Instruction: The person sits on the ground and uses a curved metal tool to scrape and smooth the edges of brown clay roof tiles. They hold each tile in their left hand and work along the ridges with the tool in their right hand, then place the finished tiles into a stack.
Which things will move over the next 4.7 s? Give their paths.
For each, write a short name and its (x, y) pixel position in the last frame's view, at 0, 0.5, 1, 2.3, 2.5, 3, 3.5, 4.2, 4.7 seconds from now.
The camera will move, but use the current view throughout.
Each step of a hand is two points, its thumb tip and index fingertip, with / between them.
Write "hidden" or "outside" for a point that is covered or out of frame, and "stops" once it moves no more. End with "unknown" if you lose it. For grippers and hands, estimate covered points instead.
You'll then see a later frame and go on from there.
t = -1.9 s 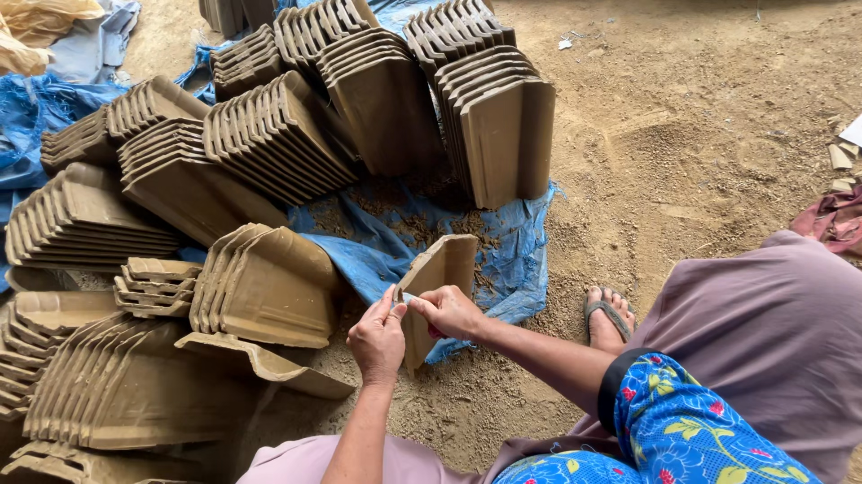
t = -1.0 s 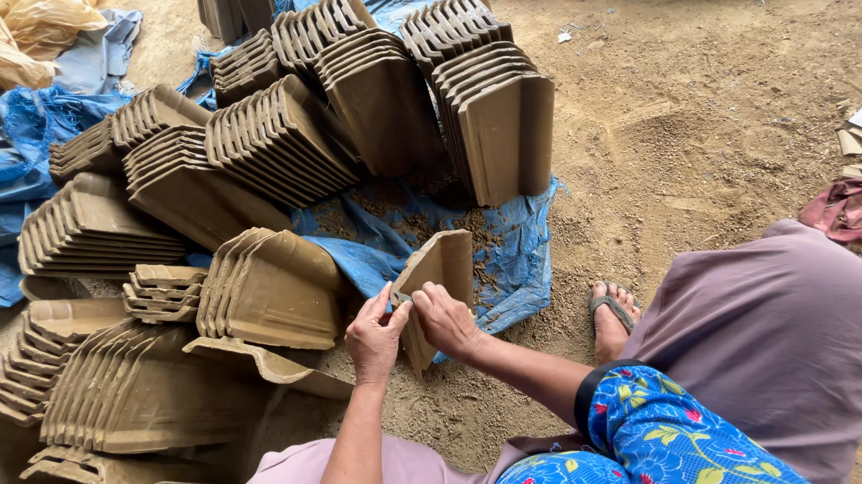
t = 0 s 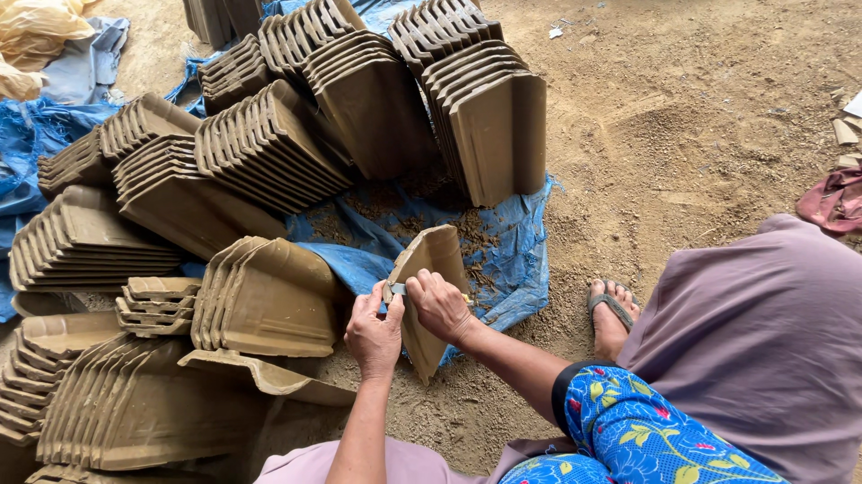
brown clay roof tile: (427, 289) (425, 297) (421, 302) (420, 342) (423, 342) (426, 346) (415, 344) stops
small metal scraping knife: (401, 289) (399, 283) (420, 251) (445, 315) (446, 314) (464, 307) (487, 285) (464, 292) (437, 323)
left hand: (399, 296)/(384, 281) (398, 302)/(384, 283) (399, 304)/(385, 284) (436, 317)/(429, 312) (439, 318)/(428, 314) (452, 329)/(435, 325) (436, 331)/(422, 326) (433, 324)/(420, 321) (429, 322)/(418, 319)
right hand: (416, 291)/(416, 289) (417, 292)/(413, 286) (437, 266)/(432, 259) (470, 326)/(464, 327) (469, 324)/(464, 327) (483, 313)/(481, 314) (497, 305)/(499, 312) (479, 299)/(477, 307) (460, 336)/(452, 336)

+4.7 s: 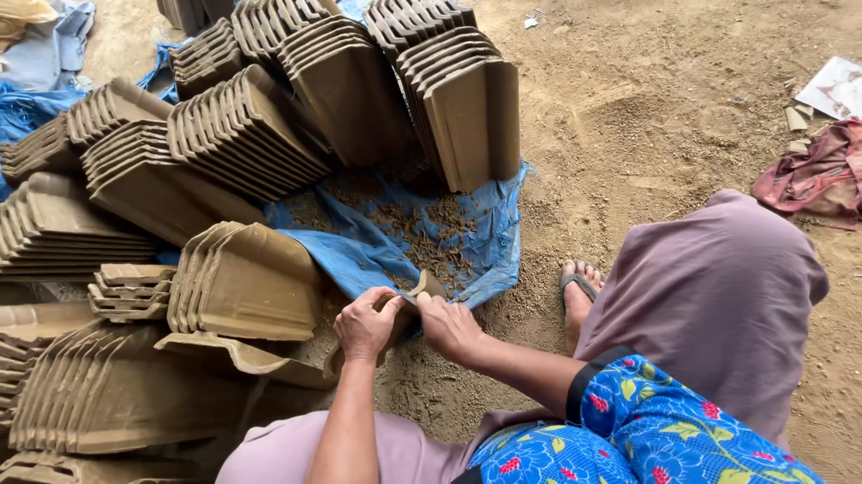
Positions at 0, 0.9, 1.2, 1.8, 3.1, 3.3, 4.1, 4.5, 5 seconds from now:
brown clay roof tile: (393, 324) (392, 302) (391, 302) (384, 307) (387, 306) (388, 302) (386, 301) (406, 299) (392, 344)
small metal scraping knife: (411, 300) (417, 283) (407, 290) (435, 290) (443, 284) (517, 305) (423, 283) (472, 279) (457, 318)
left hand: (403, 298)/(392, 296) (342, 316)/(344, 294) (368, 315)/(330, 299) (347, 320)/(318, 308) (348, 319)/(320, 307) (348, 316)/(319, 305) (352, 312)/(322, 302) (381, 312)/(342, 293) (344, 332)/(329, 338)
right hand: (433, 311)/(425, 313) (430, 288)/(429, 297) (426, 298)/(419, 300) (449, 296)/(445, 304) (448, 286)/(458, 296) (481, 298)/(493, 305) (437, 289)/(436, 292) (472, 275)/(480, 285) (460, 333)/(465, 334)

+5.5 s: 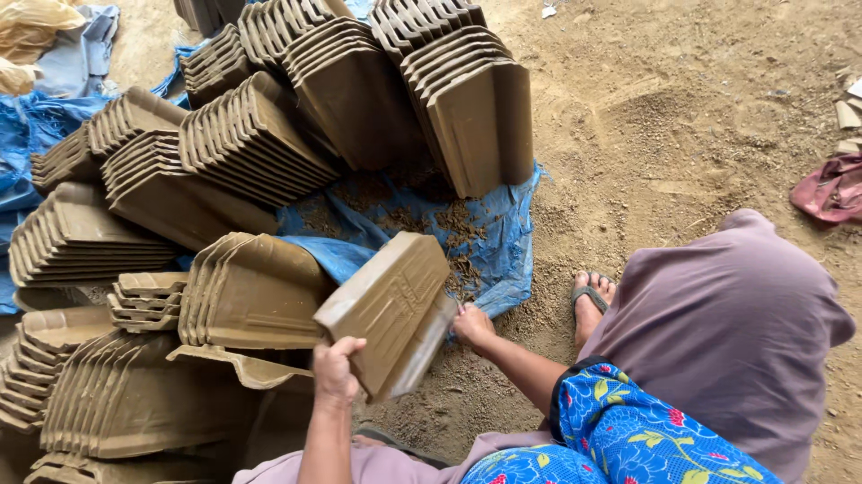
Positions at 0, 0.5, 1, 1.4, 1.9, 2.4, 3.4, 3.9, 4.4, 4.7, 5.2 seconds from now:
brown clay roof tile: (388, 313) (410, 293) (403, 308) (404, 308) (409, 308) (404, 315) (399, 313) (389, 318) (392, 319) (390, 322) (399, 311)
small metal scraping knife: (458, 308) (373, 305) (412, 285) (453, 260) (475, 256) (392, 302) (432, 278) (449, 267) (483, 273) (421, 276) (341, 335)
left hand: (361, 339)/(344, 340) (386, 322)/(385, 318) (376, 323)/(368, 315) (373, 322)/(365, 315) (379, 325)/(374, 315) (382, 326)/(375, 316) (356, 327)/(352, 323) (338, 331)/(335, 326) (336, 328)/(335, 323) (319, 328)/(338, 332) (321, 330)/(352, 334)
right hand: (458, 322)/(457, 323) (386, 308)/(386, 311) (437, 292)/(433, 292) (472, 268)/(468, 268) (482, 266)/(488, 274) (407, 306)/(412, 305) (517, 284)/(513, 286) (466, 278)/(460, 281) (492, 282)/(492, 289) (420, 272)/(413, 292) (344, 344)/(348, 364)

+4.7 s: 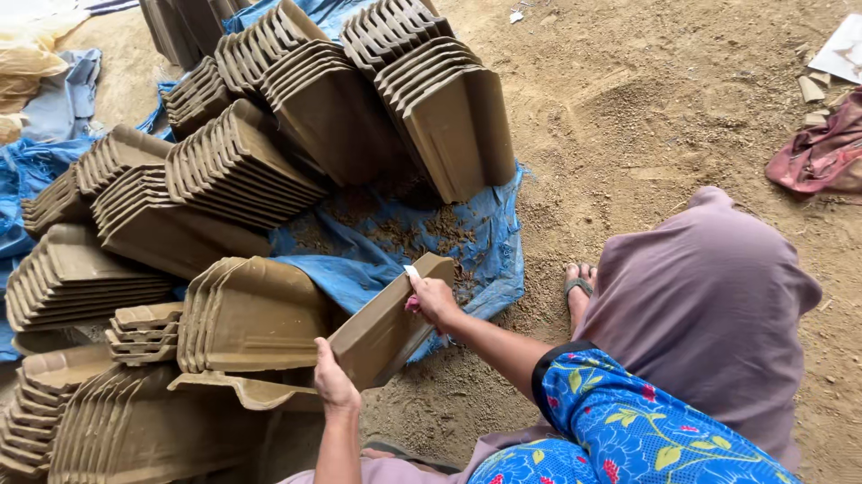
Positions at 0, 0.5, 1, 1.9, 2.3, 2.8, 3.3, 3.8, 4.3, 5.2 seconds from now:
brown clay roof tile: (387, 327) (395, 314) (382, 334) (384, 314) (385, 309) (397, 292) (395, 289) (394, 286) (407, 272) (411, 267)
small metal scraping knife: (414, 278) (338, 342) (439, 270) (360, 320) (397, 258) (380, 312) (398, 264) (394, 251) (421, 219) (461, 207)
left hand: (317, 338)/(336, 341) (319, 340)/(351, 341) (314, 351)/(321, 358) (340, 325)/(368, 311) (369, 319)/(362, 310) (384, 312)/(379, 300) (392, 306)/(384, 292) (391, 305)/(382, 291) (411, 305)/(403, 289) (412, 306)/(404, 291)
right hand: (411, 274)/(407, 295) (342, 351)/(348, 370) (436, 282)/(433, 282) (367, 313)/(371, 314) (408, 274)/(417, 272) (400, 308)/(401, 307) (419, 264)/(419, 263) (419, 252)/(415, 250) (439, 221)/(440, 226) (475, 218)/(474, 224)

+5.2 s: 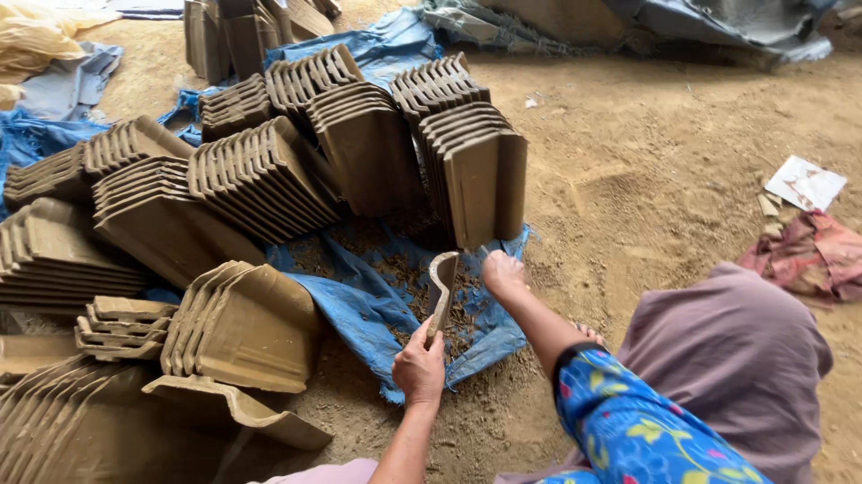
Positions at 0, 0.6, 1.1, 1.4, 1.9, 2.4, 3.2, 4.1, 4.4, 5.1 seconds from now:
brown clay roof tile: (442, 296) (424, 325) (421, 330) (413, 331) (447, 294) (502, 242) (492, 181) (492, 193) stops
brown clay roof tile: (238, 413) (238, 413) (238, 413) (238, 413) (238, 413) (238, 413) (238, 413) (238, 413) (239, 406) (274, 422)
small metal scraping knife: (485, 251) (417, 306) (479, 313) (479, 323) (509, 204) (560, 168) (538, 136) (374, 303) (245, 386) (299, 393)
left hand: (438, 335)/(431, 319) (417, 331)/(408, 320) (412, 335)/(398, 325) (368, 320)/(355, 316) (386, 324)/(386, 320) (457, 275)/(458, 279) (454, 154)/(438, 177) (257, 312)/(248, 303) (170, 432)/(143, 419) (226, 418)/(211, 411)
right hand: (499, 264)/(494, 269) (437, 307)/(438, 309) (489, 315)/(479, 315) (471, 307)/(475, 321) (519, 233)/(506, 231) (555, 188)/(559, 192) (526, 139)/(521, 151) (380, 311)/(379, 310) (230, 405)/(256, 393) (305, 399)/(316, 399)

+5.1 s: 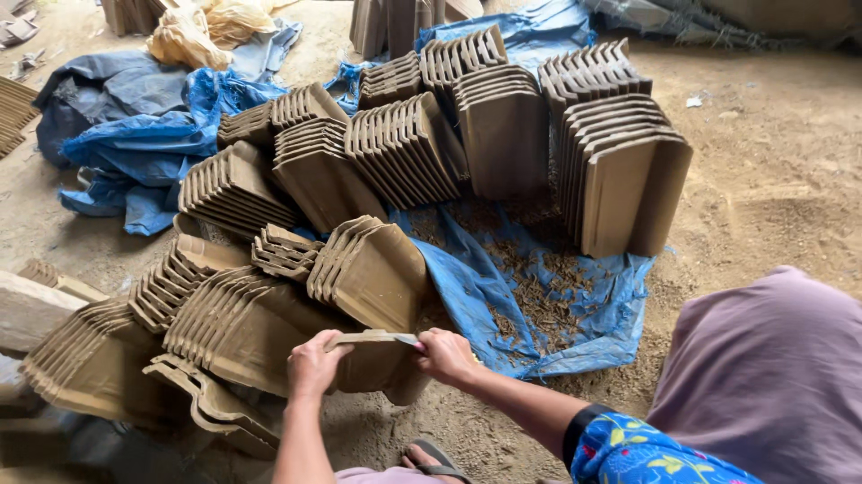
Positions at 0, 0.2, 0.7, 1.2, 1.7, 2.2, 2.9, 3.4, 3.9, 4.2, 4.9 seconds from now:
brown clay roof tile: (381, 363) (410, 359) (503, 327) (525, 315) (556, 311) (549, 315) (573, 308) (546, 305) (536, 309) (541, 314) (549, 317)
small metal scraping knife: (412, 343) (454, 330) (527, 272) (552, 265) (525, 311) (528, 302) (593, 266) (526, 290) (505, 320) (550, 273) (534, 292)
left hand: (352, 346)/(341, 337) (396, 338)/(383, 328) (475, 313)/(468, 307) (503, 306)/(488, 288) (531, 319)/(518, 292) (529, 323)/(517, 296) (552, 332)/(542, 306) (520, 314)/(508, 290) (503, 317)/(493, 297) (513, 320)/(501, 298) (525, 325)/(512, 303)
right hand: (417, 349)/(425, 352) (461, 338)/(469, 347) (541, 280)/(544, 285) (556, 272)/(564, 281) (549, 325)/(546, 323) (556, 317)/(550, 309) (608, 279)/(608, 284) (531, 291)/(538, 318) (508, 322)/(521, 347) (550, 276)/(554, 302) (537, 294)/(544, 321)

